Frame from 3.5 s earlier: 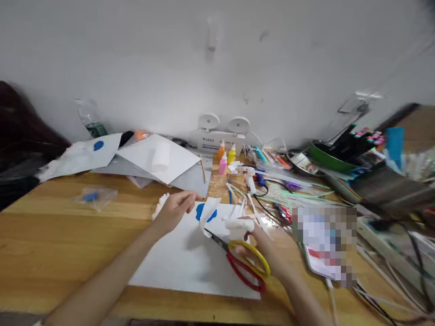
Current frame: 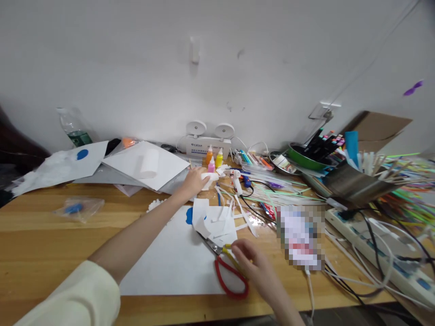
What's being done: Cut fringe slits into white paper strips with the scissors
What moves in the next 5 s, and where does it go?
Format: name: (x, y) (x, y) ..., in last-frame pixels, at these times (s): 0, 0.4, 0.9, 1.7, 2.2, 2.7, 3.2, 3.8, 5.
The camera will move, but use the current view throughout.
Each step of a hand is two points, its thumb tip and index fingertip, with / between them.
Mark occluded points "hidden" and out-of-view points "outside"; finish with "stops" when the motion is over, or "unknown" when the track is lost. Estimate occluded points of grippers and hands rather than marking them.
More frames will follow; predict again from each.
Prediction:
red and yellow scissors: (223, 257) (221, 256) (224, 253) (228, 260) (223, 251) (215, 240) (211, 240) (226, 239) (214, 218)
white paper strip: (200, 216) (200, 216) (197, 222) (175, 223) (193, 222) (192, 216) (195, 204) (211, 207) (188, 169)
left hand: (210, 176)/(210, 172) (191, 210)/(194, 209) (188, 240)/(195, 239) (198, 206)/(204, 196) (201, 228)/(210, 231) (214, 222)/(207, 216) (212, 208)/(207, 215) (217, 214)/(206, 188) (187, 156)/(196, 152)
right hand: (234, 246)/(231, 251) (225, 262)/(224, 251) (223, 262)/(225, 254) (240, 267)/(225, 274) (220, 258)/(225, 249) (222, 260)/(215, 239) (238, 274)/(235, 261) (224, 250)/(227, 236) (205, 222)/(206, 222)

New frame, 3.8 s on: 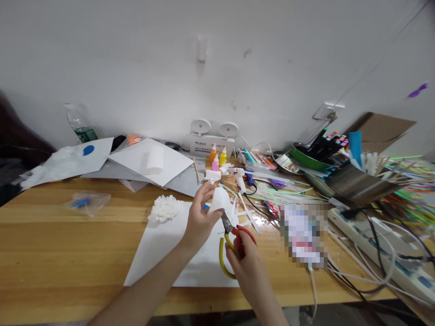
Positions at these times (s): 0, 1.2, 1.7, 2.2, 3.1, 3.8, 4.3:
red and yellow scissors: (231, 234) (220, 213) (215, 202) (214, 208) stops
white paper strip: (220, 200) (195, 168) (175, 161) (201, 171) (204, 177) stops
left hand: (223, 209)/(212, 183) (194, 152)/(202, 149) (178, 147)/(184, 139) (200, 164)/(206, 153) (207, 164)/(213, 158) stops
right hand: (229, 244)/(231, 231) (212, 217)/(211, 217) (211, 202)/(203, 202) (217, 209)/(204, 214) (219, 204)/(208, 213) (218, 205)/(210, 216) (218, 207)/(210, 218)

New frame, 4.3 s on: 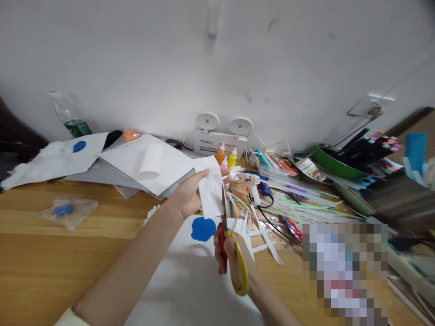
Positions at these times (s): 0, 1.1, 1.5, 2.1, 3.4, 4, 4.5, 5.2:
red and yellow scissors: (228, 235) (229, 234) (231, 234) (233, 234) hidden (237, 231) (237, 231) (238, 227)
white paper strip: (211, 187) (210, 186) (215, 190) (217, 192) (219, 193) (222, 196) stops
left hand: (213, 171)/(225, 166) (212, 170)/(224, 164) (218, 173)/(230, 169) (220, 176)/(232, 176) (222, 177)/(235, 175) (225, 180)/(240, 177) (225, 179)/(240, 177) (230, 185)/(242, 179)

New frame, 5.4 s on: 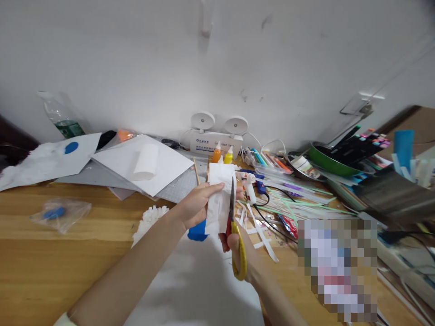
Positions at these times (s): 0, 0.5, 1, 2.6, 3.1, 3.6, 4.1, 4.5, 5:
white paper strip: (220, 198) (220, 200) (220, 199) (219, 204) (216, 204) (219, 206) stops
right hand: (229, 233)/(219, 232) (235, 232)/(229, 248) (234, 231)/(225, 245) (230, 229)/(223, 242) (233, 231)/(212, 241) (238, 231)/(218, 236) (237, 227)/(230, 244) (237, 227)/(231, 245) (235, 222)/(229, 239)

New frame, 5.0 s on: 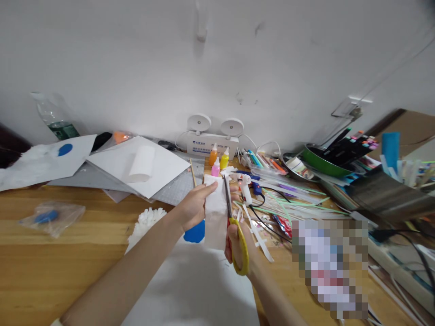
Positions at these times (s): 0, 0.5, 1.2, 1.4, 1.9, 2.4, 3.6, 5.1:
red and yellow scissors: (232, 223) (233, 221) (232, 220) (232, 220) (264, 208) (267, 210) (261, 205) (219, 231)
white paper strip: (215, 210) (216, 210) (214, 209) (214, 209) (213, 203) (225, 220) (256, 264) (202, 182)
left hand: (220, 183)/(236, 184) (219, 184)/(233, 182) (221, 186)/(234, 186) (222, 190)/(234, 190) (219, 183)/(230, 189) (240, 209)/(241, 215) (269, 271)/(259, 286) (207, 180)/(209, 172)
right hand: (229, 224)/(224, 240) (230, 221)/(225, 239) (238, 220)/(222, 242) (240, 220)/(223, 241) (260, 203)/(246, 210) (242, 205)/(250, 204) (242, 212)/(255, 197) (209, 237)/(207, 234)

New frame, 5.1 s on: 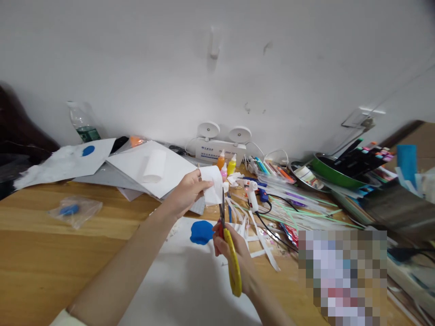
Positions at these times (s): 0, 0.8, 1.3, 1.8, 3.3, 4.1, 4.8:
left hand: (216, 182)/(218, 175) (214, 183)/(220, 178) (216, 184)/(223, 181) (213, 184)/(222, 183) (209, 174)/(217, 176) (209, 175)/(221, 172) (206, 175)/(217, 173)
right hand: (215, 238)/(214, 235) (215, 237)/(214, 236) (216, 237)/(215, 237) (217, 237)/(214, 236) (217, 236)/(219, 240) (216, 234)/(219, 242) (216, 236)/(218, 244)

